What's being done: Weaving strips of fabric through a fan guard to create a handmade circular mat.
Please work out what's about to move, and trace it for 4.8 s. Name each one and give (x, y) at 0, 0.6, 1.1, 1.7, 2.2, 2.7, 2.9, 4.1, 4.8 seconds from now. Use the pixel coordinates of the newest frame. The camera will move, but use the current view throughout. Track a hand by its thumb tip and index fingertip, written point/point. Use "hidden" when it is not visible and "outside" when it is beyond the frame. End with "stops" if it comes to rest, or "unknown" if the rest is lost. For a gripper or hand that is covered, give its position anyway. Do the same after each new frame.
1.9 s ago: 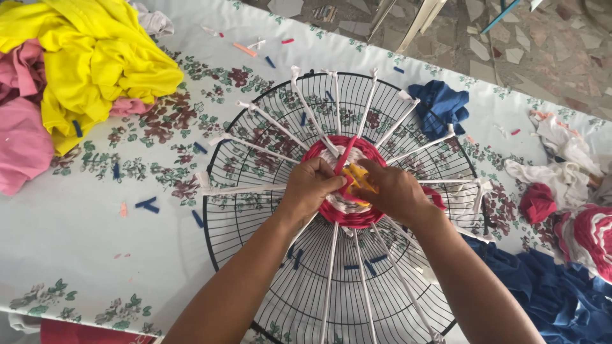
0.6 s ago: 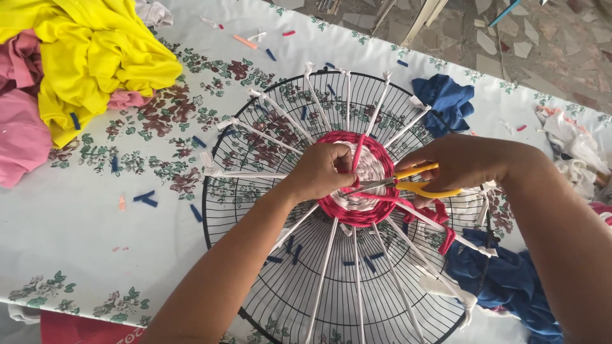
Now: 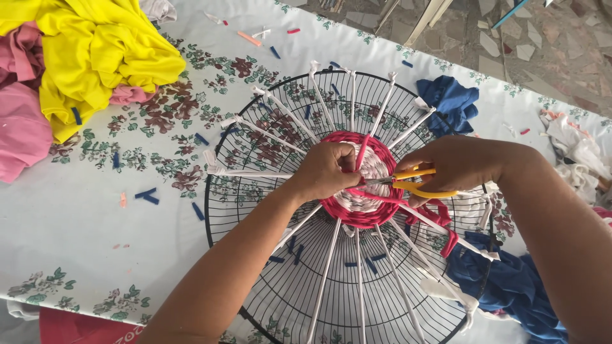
yellow-handled scissors: (400, 181) (400, 179) (402, 181) (410, 139) stops
long red fabric strip: (387, 200) (388, 199) (388, 198) (388, 194) (366, 188) (358, 175) (357, 175) stops
left hand: (357, 181)/(349, 178) (354, 180)/(348, 178) (356, 182)/(349, 179) (353, 171)/(343, 166) (358, 165)/(343, 165) (354, 172)/(340, 169) (351, 170)/(339, 168) (351, 169)/(338, 169) (353, 177)/(340, 176)
right hand: (422, 192)/(400, 175) (417, 199)/(402, 177) (419, 197)/(405, 178) (417, 161)/(422, 144) (375, 169)/(375, 158) (367, 163)/(362, 160) (365, 160)/(361, 162) (357, 172)/(355, 176) (358, 182)/(354, 183)

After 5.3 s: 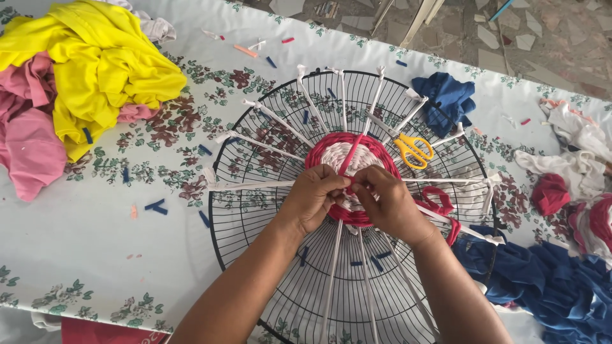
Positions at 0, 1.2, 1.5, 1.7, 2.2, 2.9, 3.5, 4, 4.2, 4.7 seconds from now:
long red fabric strip: (350, 183) (352, 175) (353, 177) (347, 177) (342, 175) (331, 165) (331, 166) (335, 171) (333, 171) (328, 181)
left hand: (349, 183)/(335, 184) (348, 176)/(336, 178) (353, 179)/(342, 180) (349, 173)/(337, 175) (327, 164)/(331, 160) (322, 168)/(330, 165) (324, 169)/(329, 167) (329, 174)/(337, 173) (324, 169)/(330, 164) (323, 180)/(325, 178)
right hand: (356, 189)/(355, 186) (359, 176)/(355, 173) (362, 179)/(359, 176) (350, 180)/(349, 181) (349, 179)/(346, 178) (338, 176)/(338, 173) (335, 171)/(336, 165) (341, 175)/(339, 168) (342, 174)/(340, 166) (335, 183)/(332, 178)

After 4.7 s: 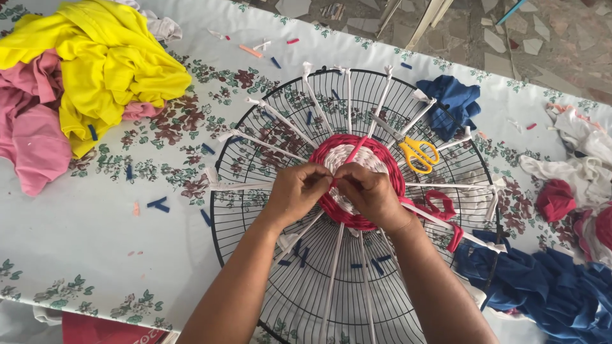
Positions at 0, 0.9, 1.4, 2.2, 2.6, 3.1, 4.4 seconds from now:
long red fabric strip: (334, 182) (336, 181) (336, 178) (335, 176) (338, 179) (339, 175) (426, 160)
left hand: (329, 181)/(330, 179) (327, 176)/(329, 173) (334, 176)/(327, 160) (331, 176)/(331, 173) (333, 176)/(335, 177) (340, 183)/(338, 179) (276, 143)/(282, 141)
right hand: (341, 184)/(337, 179) (342, 184)/(341, 179) (339, 186)/(337, 182) (337, 178)/(337, 175) (341, 180)/(339, 179) (346, 183)/(344, 178) (558, 172)/(546, 185)

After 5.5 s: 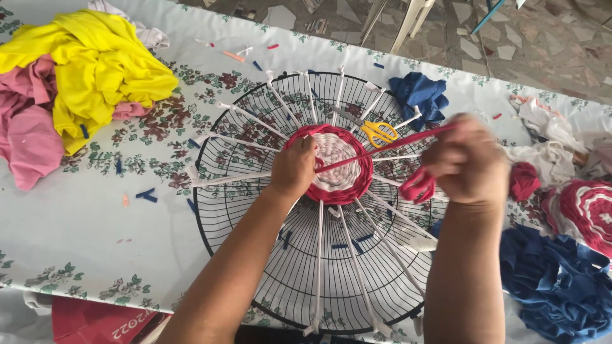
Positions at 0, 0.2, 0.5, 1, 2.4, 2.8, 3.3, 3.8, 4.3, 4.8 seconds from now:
long red fabric strip: (392, 145) (346, 166) (338, 157) (338, 167) (277, 163) (276, 165) (332, 163) (334, 163) (342, 167) (335, 167)
left hand: (311, 152)/(309, 145) (328, 136)/(322, 137) (336, 142)/(335, 142) (296, 143)/(295, 143) (334, 132)/(329, 131) (331, 130)/(330, 130) (325, 142)/(324, 140) (328, 148)/(327, 146) (340, 159)/(339, 159) (336, 146)/(334, 145)
right hand: (458, 130)/(460, 139) (354, 162)/(352, 164) (327, 169)/(330, 163) (374, 168)/(371, 170) (336, 148)/(338, 168) (329, 161)/(336, 176) (348, 151)/(350, 166) (359, 147)/(353, 142) (352, 146)/(354, 139) (350, 149)/(348, 145)

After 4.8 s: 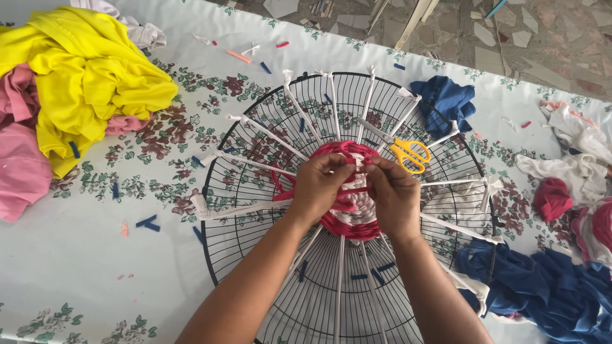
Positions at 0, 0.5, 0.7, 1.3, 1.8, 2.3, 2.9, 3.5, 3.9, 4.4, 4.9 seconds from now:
long red fabric strip: (353, 190) (352, 189) (354, 189) (353, 193) (350, 195) (353, 196) (358, 205) (347, 200) (346, 202) (351, 202) (357, 203)
left hand: (354, 167)/(351, 165) (346, 162)/(345, 157) (352, 166)/(352, 161) (353, 171)/(356, 166) (352, 169)/(355, 166) (358, 177)/(362, 173) (361, 178)/(366, 174) (349, 169)/(353, 164) (349, 168)/(350, 166) (355, 175)/(358, 170) (359, 176)/(365, 174)
right hand: (370, 169)/(368, 164) (364, 169)/(366, 168) (365, 170)/(367, 161) (360, 178)/(363, 175) (362, 179)/(364, 180) (362, 176)/(363, 171) (369, 178)/(366, 173) (358, 175)/(363, 172) (358, 177)/(359, 177) (363, 178)/(363, 176) (369, 179)/(368, 176)

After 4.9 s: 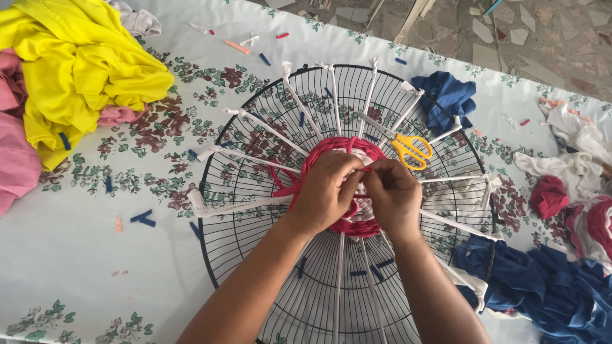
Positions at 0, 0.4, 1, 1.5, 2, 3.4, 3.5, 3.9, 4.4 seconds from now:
long red fabric strip: (358, 197) (352, 196) (345, 198) (345, 199) (349, 201) (352, 192) (351, 193) (368, 172) (373, 162)
left hand: (361, 170)/(367, 168) (354, 161)/(356, 150) (350, 162)/(335, 152) (347, 167)/(331, 160) (352, 171)/(357, 165) (351, 174)/(356, 164) (353, 175)/(358, 166) (367, 164)/(372, 161) (372, 178)/(359, 170)
right hand: (369, 173)/(369, 170) (363, 172)/(363, 166) (352, 174)/(356, 172) (353, 172)/(358, 170) (366, 167)/(363, 166) (365, 168)/(363, 167) (366, 167)/(362, 170) (384, 157)/(376, 165) (396, 154)/(390, 154)

